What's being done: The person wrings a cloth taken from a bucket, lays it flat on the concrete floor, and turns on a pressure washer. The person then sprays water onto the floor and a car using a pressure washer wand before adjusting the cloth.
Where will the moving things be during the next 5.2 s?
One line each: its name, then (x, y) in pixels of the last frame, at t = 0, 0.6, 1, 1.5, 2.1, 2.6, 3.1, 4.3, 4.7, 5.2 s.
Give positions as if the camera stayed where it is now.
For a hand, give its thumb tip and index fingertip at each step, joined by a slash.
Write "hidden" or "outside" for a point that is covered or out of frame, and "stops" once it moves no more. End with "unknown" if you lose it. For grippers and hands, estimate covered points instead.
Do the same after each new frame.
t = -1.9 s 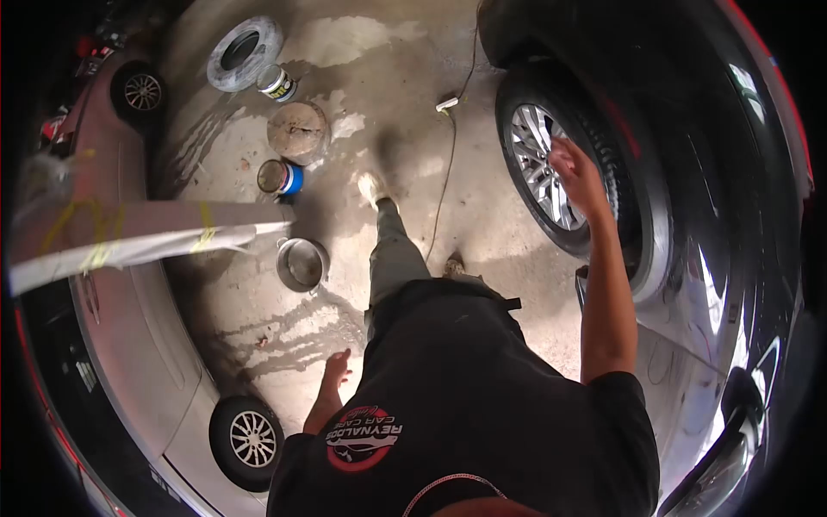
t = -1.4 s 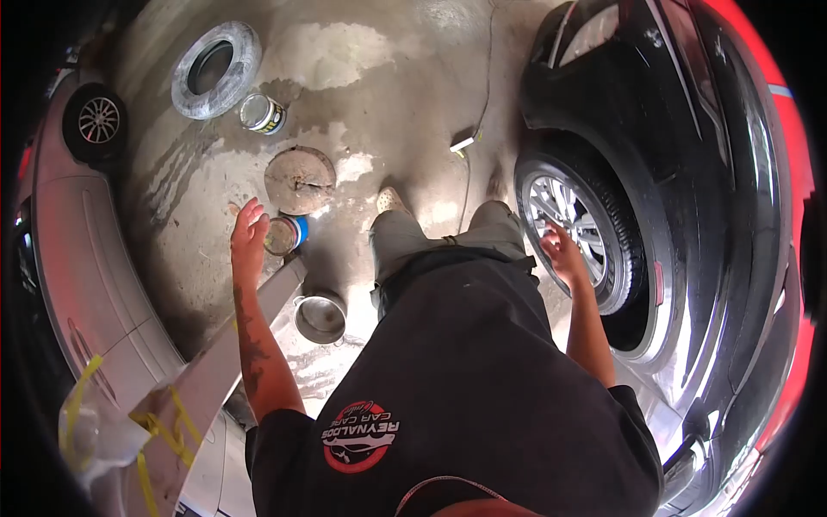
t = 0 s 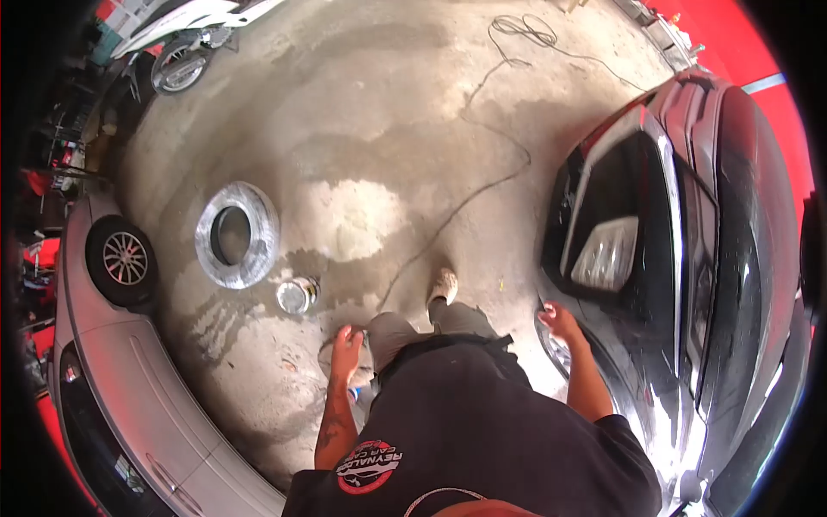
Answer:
left hand: (359, 335)/(350, 328) (227, 204)/(227, 203) (271, 159)/(272, 158) (315, 151)/(311, 150) (261, 242)/(262, 248) (374, 13)/(375, 5) (431, 7)/(430, 7) outside outside outside
right hand: (541, 316)/(548, 305) (467, 268)/(483, 270) (410, 264)/(422, 266) (499, 209)/(510, 207) (492, 143)/(501, 136) (486, 274)/(490, 282) (533, 81)/(542, 83) (530, 132)/(530, 138) (512, 37)/(519, 46) (439, 86)/(439, 103)

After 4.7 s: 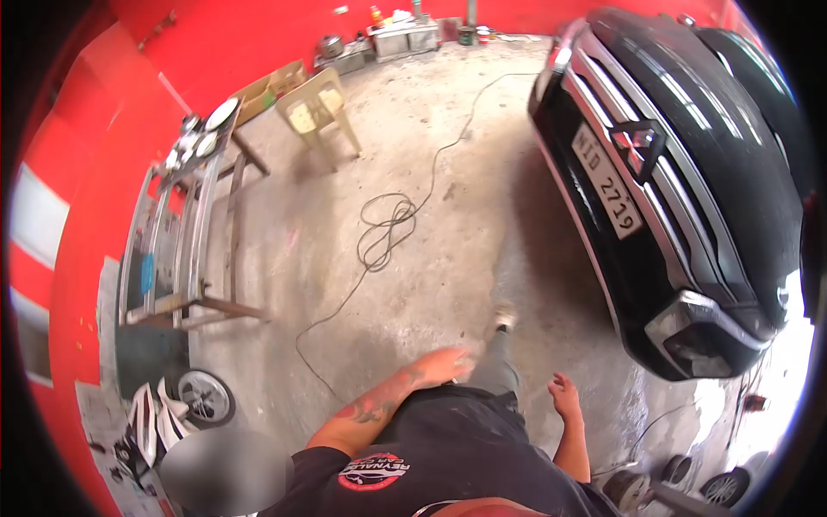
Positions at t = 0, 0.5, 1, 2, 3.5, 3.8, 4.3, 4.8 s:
left hand: (469, 369)/(468, 352) (440, 388)/(427, 396) (610, 448)/(596, 440) (701, 411)/(698, 405) (764, 321)/(759, 321) (757, 306)/(753, 311) (777, 279)/(773, 281) (785, 272)/(780, 273)
right hand: (550, 384)/(555, 375) (573, 465)/(578, 462) (593, 481)/(586, 481) (616, 491)/(609, 489) (776, 388)/(774, 391) (782, 343)/(780, 346) (773, 344)/(770, 350) (803, 289)/(801, 290)

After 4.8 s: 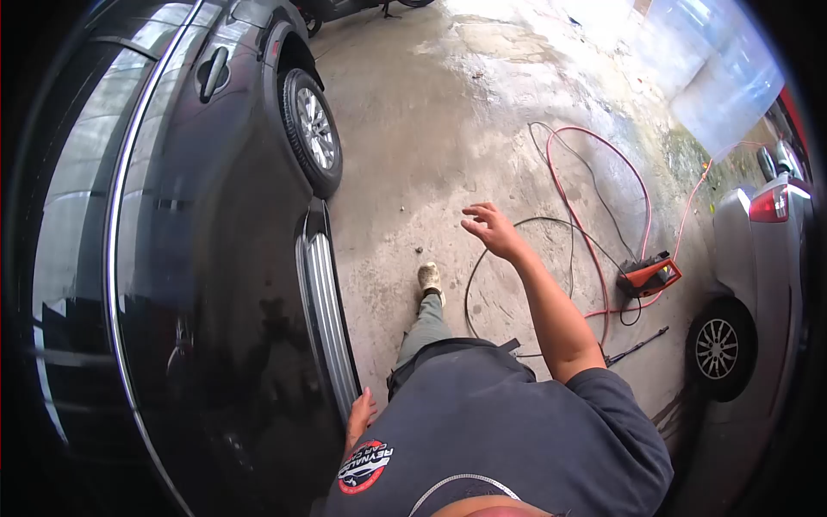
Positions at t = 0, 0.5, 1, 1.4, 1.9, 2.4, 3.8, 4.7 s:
left hand: (367, 388)/(370, 393) (363, 156)/(357, 164) (415, 98)/(409, 116) (434, 36)/(428, 45) (463, 3)/(458, 9) outside outside outside
right hand: (466, 224)/(467, 212) (546, 289)/(550, 299) (528, 47)/(536, 48) (542, 68)/(544, 80) (554, 33)/(557, 42) outside outside outside

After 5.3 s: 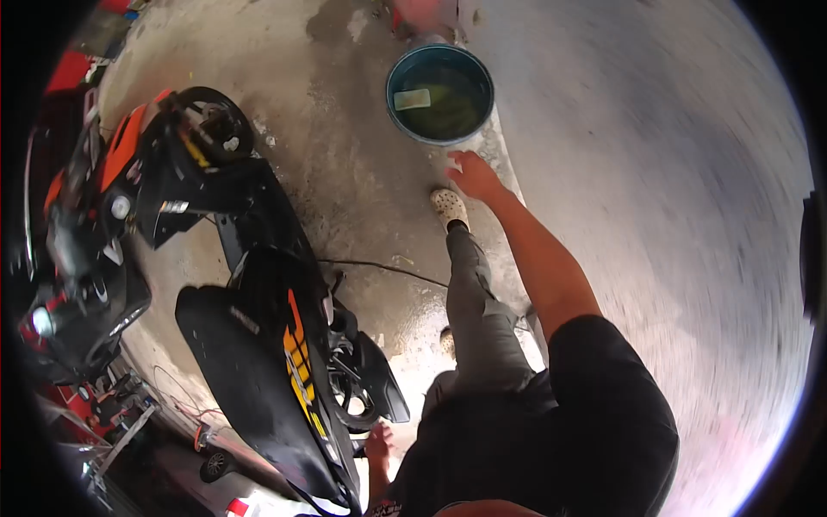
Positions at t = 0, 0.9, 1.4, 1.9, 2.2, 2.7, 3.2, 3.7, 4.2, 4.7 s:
green cloth: (448, 109) (430, 68) (471, 11) outside outside outside outside (390, 71) (317, 197) (446, 486)
left hand: (375, 426)/(382, 424) (363, 246)/(362, 246) (437, 36)/(441, 28) outside outside outside outside outside (339, 213)/(323, 208) (455, 485)/(445, 487)
right hand: (448, 170)/(452, 156) (424, 95)/(429, 85) outside outside outside outside outside outside (333, 237)/(302, 222) (451, 480)/(438, 483)

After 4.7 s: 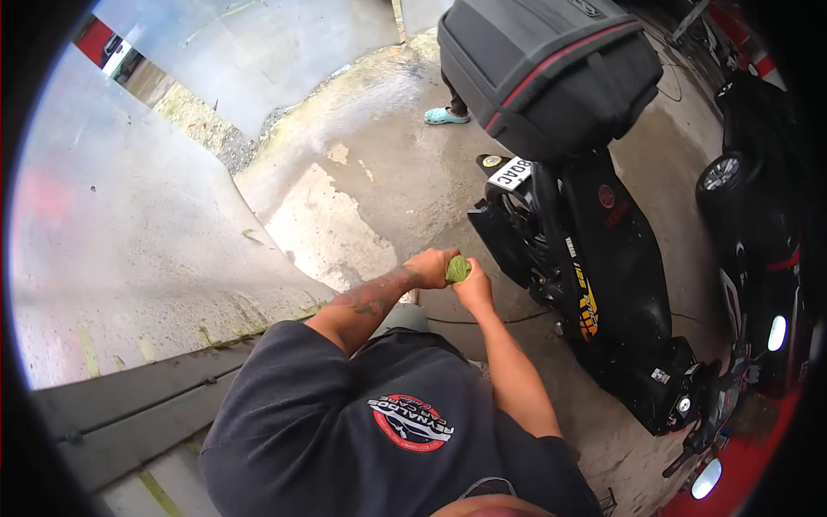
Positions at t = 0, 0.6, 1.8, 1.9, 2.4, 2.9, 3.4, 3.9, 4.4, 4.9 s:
green cloth: (457, 269) (325, 144) (448, 13) (452, 12) outside outside (557, 2) (613, 8) (652, 13) (655, 12)
left hand: (450, 279)/(456, 261) (340, 153)/(334, 151) outside/(448, 12) outside/(454, 12) outside outside (562, 2)/(556, 1) (614, 5)/(609, 6) (650, 8)/(649, 9) (654, 8)/(652, 8)
right hand: (456, 282)/(465, 263) (471, 233)/(477, 225) (431, 158)/(428, 165) (440, 146)/(438, 152) (499, 92)/(497, 99) (540, 68)/(536, 74) (655, 72)/(654, 77) (661, 65)/(659, 70) (693, 84)/(692, 89) (696, 49)/(697, 51)

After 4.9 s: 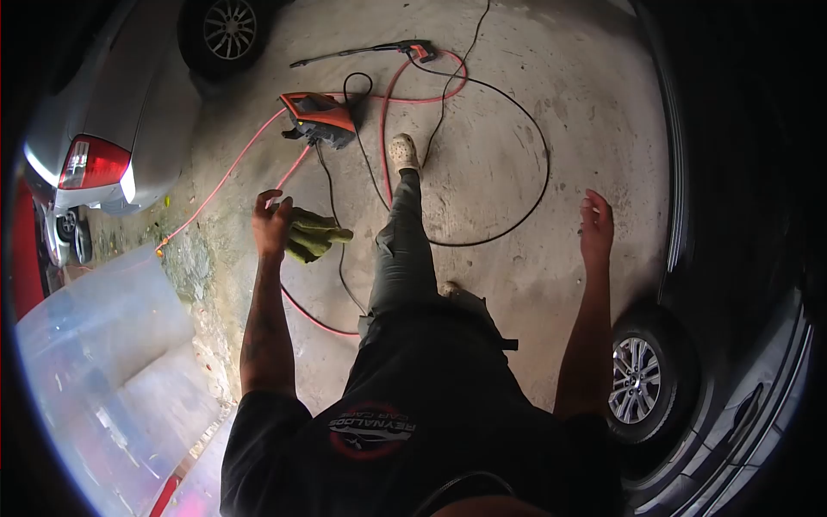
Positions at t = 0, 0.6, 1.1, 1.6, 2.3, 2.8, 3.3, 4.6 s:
green cloth: (310, 235) (328, 90) (314, 107) (315, 105) (321, 112) stops
black and orange pressure washer wand: (381, 48) (381, 48) (365, 36) (369, 1) outside outside outside outside
left hand: (288, 201)/(283, 196) (334, 79)/(329, 84) (334, 91)/(330, 97) (331, 92)/(329, 96) (337, 95)/(335, 99) stops
right hand: (584, 203)/(589, 194) (427, 44)/(438, 40) (397, 35)/(397, 38) (411, 1)/(421, 3) outside outside outside outside

